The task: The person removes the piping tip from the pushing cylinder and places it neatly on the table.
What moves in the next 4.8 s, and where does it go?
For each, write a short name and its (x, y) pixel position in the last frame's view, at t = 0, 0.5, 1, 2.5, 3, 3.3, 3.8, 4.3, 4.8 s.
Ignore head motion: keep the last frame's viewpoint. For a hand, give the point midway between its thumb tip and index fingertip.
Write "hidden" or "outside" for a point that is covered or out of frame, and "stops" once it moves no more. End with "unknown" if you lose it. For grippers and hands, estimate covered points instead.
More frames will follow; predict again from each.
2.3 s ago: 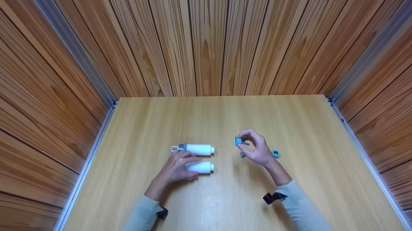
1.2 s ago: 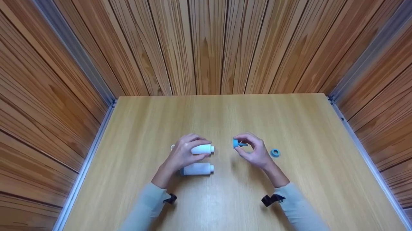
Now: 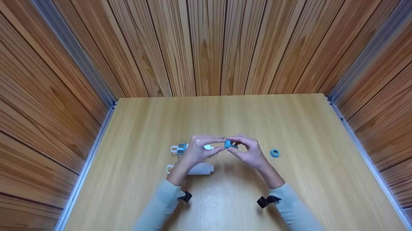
blue piping tip: (234, 146) (233, 146) (232, 144) (230, 143) (229, 143) stops

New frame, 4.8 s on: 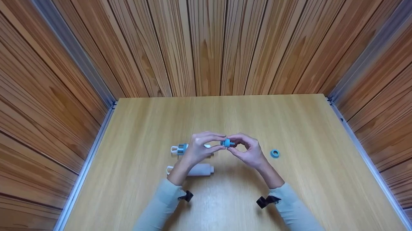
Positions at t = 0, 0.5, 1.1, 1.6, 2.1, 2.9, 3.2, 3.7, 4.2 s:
blue screw ring: (227, 143) (228, 141) (236, 140) (241, 141) (248, 142) (266, 141) (267, 143) (270, 149) (274, 156)
blue piping tip: (227, 143) (225, 143) (225, 142) (227, 142) (233, 144) (241, 143) (244, 146) (245, 152) (247, 158)
left hand: (228, 144) (226, 143) (224, 143) (227, 143) (233, 145) (241, 144) (244, 147) (245, 153) (247, 159)
right hand: (231, 144) (233, 143) (240, 142) (245, 143) (253, 145) (270, 143) (272, 145) (274, 152) (278, 158)

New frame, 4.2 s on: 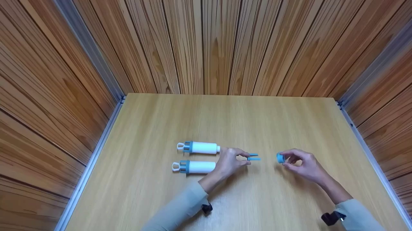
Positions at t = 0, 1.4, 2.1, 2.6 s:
blue screw ring: (280, 158) (286, 173) stops
blue piping tip: (253, 158) (254, 171) stops
left hand: (253, 160) (254, 171) (255, 170) (251, 161)
right hand: (284, 161) (289, 174) (288, 173) (292, 166)

